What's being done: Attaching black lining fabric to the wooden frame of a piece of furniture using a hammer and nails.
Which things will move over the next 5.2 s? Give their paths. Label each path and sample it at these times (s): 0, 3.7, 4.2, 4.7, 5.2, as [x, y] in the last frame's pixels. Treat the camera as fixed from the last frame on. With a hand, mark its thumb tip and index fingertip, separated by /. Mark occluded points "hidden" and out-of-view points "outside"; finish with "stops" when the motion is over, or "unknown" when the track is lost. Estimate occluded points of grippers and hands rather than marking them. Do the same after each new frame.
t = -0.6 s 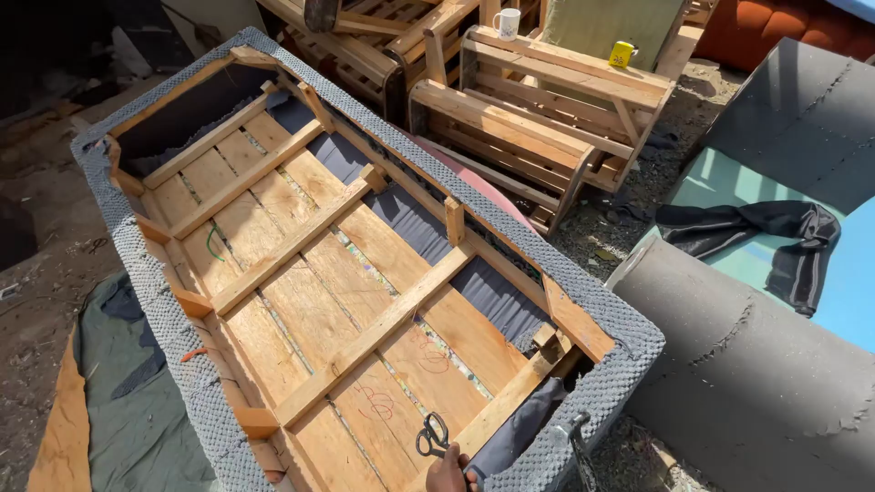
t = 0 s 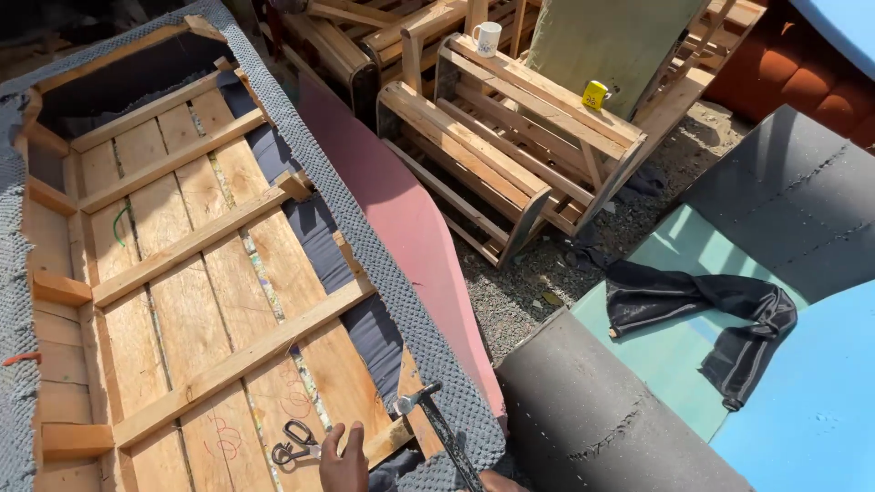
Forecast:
metal hammer with bolt head: hidden hidden [623, 286] [505, 432] [498, 256]
roll of black lining fabric: [718, 303] [533, 295] [579, 348] [475, 330] [309, 302]
left hand: [358, 409]/[344, 415] [542, 332]/[519, 324] unknown

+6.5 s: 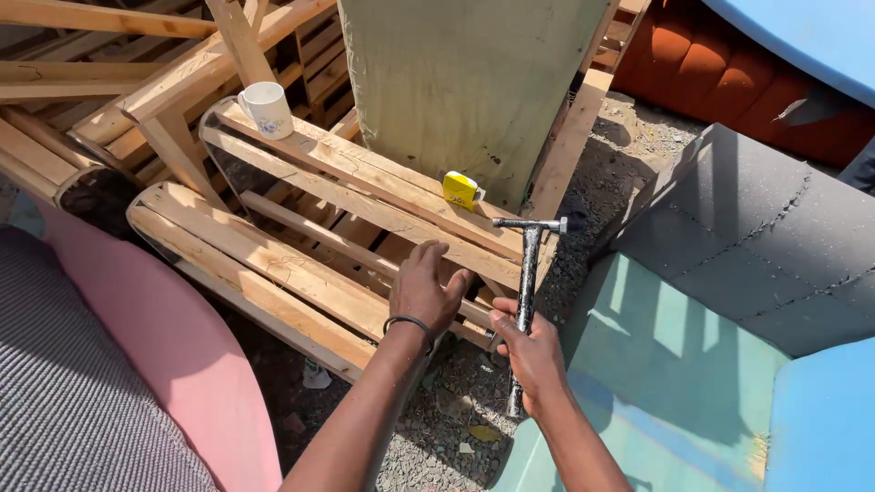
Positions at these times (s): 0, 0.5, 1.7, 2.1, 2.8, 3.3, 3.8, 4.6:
metal hammer with bolt head: [526, 294] [501, 249] outside outside hidden hidden hidden hidden
yellow nail box: [462, 190] [467, 201] outside hidden hidden hidden hidden hidden
left hand: [464, 274]/[448, 249] [459, 213]/[462, 202] outside unknown
right hand: [496, 312]/[496, 305] [494, 267]/[497, 260] outside unknown

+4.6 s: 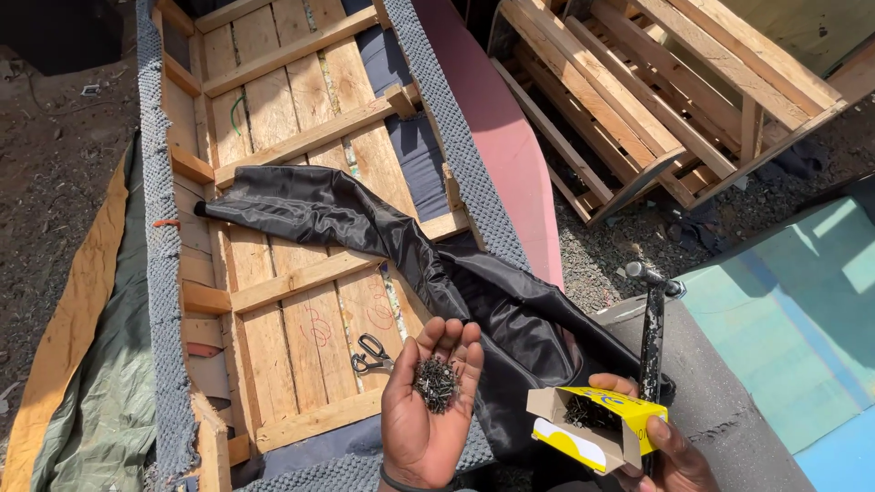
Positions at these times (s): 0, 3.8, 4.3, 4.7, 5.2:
metal hammer with bolt head: [652, 348] [588, 294] [586, 288] [594, 289] [615, 306]
yellow nail box: [599, 426] [537, 330] [537, 330] [544, 330] [559, 347]
right hand: [651, 416]/[597, 380] [587, 324]/[540, 306] [592, 327]/[542, 306] [597, 327]/[545, 308] [611, 347]/[564, 322]

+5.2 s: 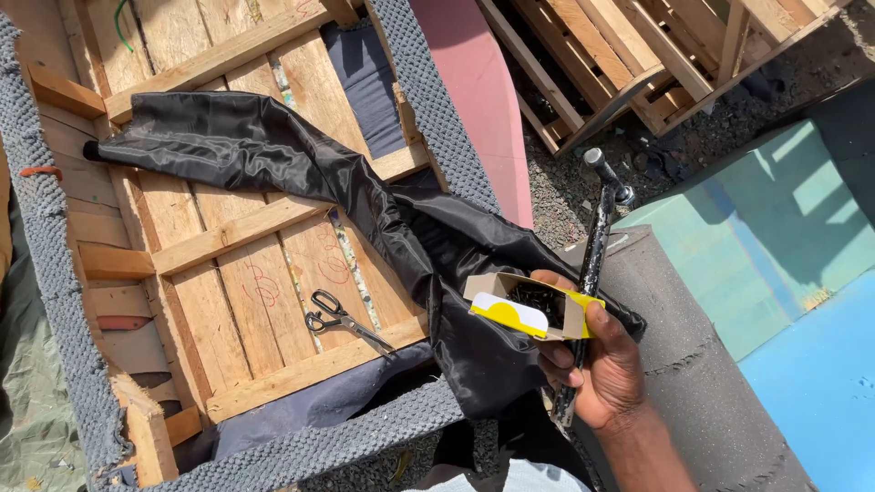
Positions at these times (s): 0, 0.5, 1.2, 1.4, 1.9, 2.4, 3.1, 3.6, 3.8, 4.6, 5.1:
metal hammer with bolt head: [595, 260] [586, 332] [603, 356] [670, 367] [802, 437] [874, 435] [790, 434] [739, 315] [674, 298] [702, 280] [778, 353]
roll of black lining fabric: [396, 225] [396, 225] [396, 225] [396, 225] [396, 225] [396, 225] [396, 225] [396, 225] [401, 232] [420, 257] [430, 272]
yellow nail box: [530, 309] [532, 404] [561, 422] [600, 414] [733, 392] [765, 386] [754, 441] [717, 325] [648, 307] [649, 277] [649, 277]
left hand: [479, 448]/[590, 457] [446, 292]/[527, 285] [798, 475]/[714, 329] [717, 468]/[635, 309] [770, 417]/[763, 386] [785, 400]/[791, 369] [755, 447]/[767, 416] [696, 320]/[689, 297] [676, 300]/[670, 283] [685, 299]/[675, 291] [549, 318]/[549, 282]
right hand: [590, 309]/[536, 278] [583, 393]/[527, 353] [601, 416]/[566, 404] [675, 414]/[606, 377] [784, 432]/[746, 424] [841, 444]/[814, 423] [788, 470]/[795, 464] [714, 340]/[746, 357] [663, 321]/[668, 322] [690, 292]/[687, 301] [736, 350]/[728, 387]

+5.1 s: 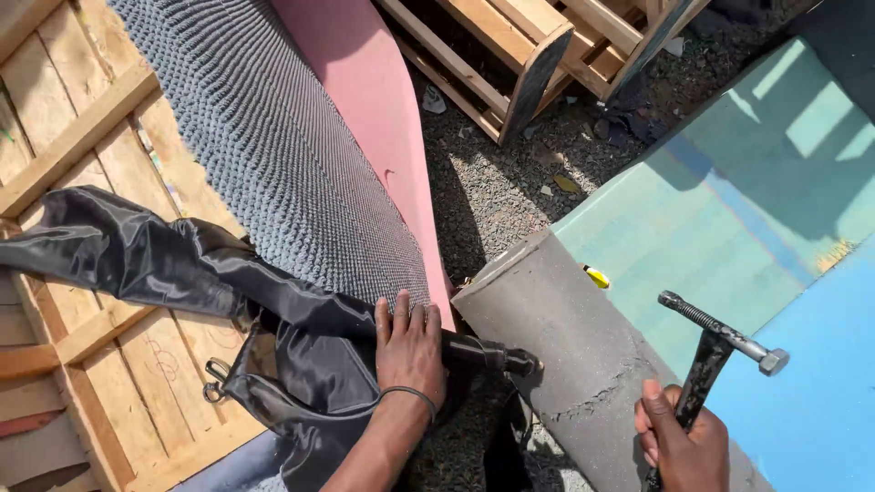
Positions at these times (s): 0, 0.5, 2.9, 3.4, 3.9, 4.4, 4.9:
metal hammer with bolt head: [700, 383] [451, 491] hidden hidden [644, 480] outside outside
roll of black lining fabric: [294, 328] [261, 365] hidden hidden [557, 449] [336, 490] outside
black-handled scissors: [226, 383] [226, 383] [406, 338] [532, 297] stops
left hand: [445, 356]/[438, 315] [323, 456]/[314, 392] [435, 350]/[454, 333] [552, 317]/[565, 309] [531, 366]/[536, 358] outside outside
right hand: [648, 382]/[643, 430] outside/[435, 426] unknown

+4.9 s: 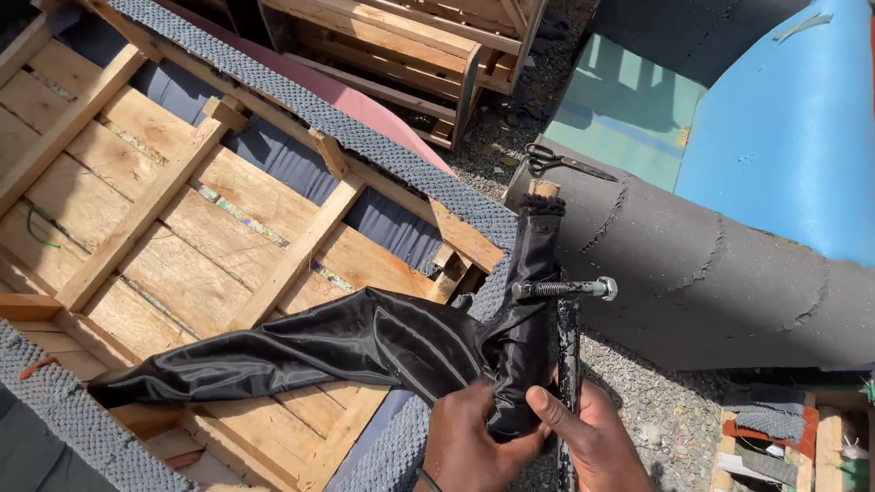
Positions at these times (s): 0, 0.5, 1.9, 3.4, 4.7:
metal hammer with bolt head: [567, 362] outside hidden hidden hidden
roll of black lining fabric: [458, 355] outside outside outside outside
left hand: [543, 421]/[516, 418] outside outside outside outside
right hand: [538, 383]/[522, 360] outside unknown

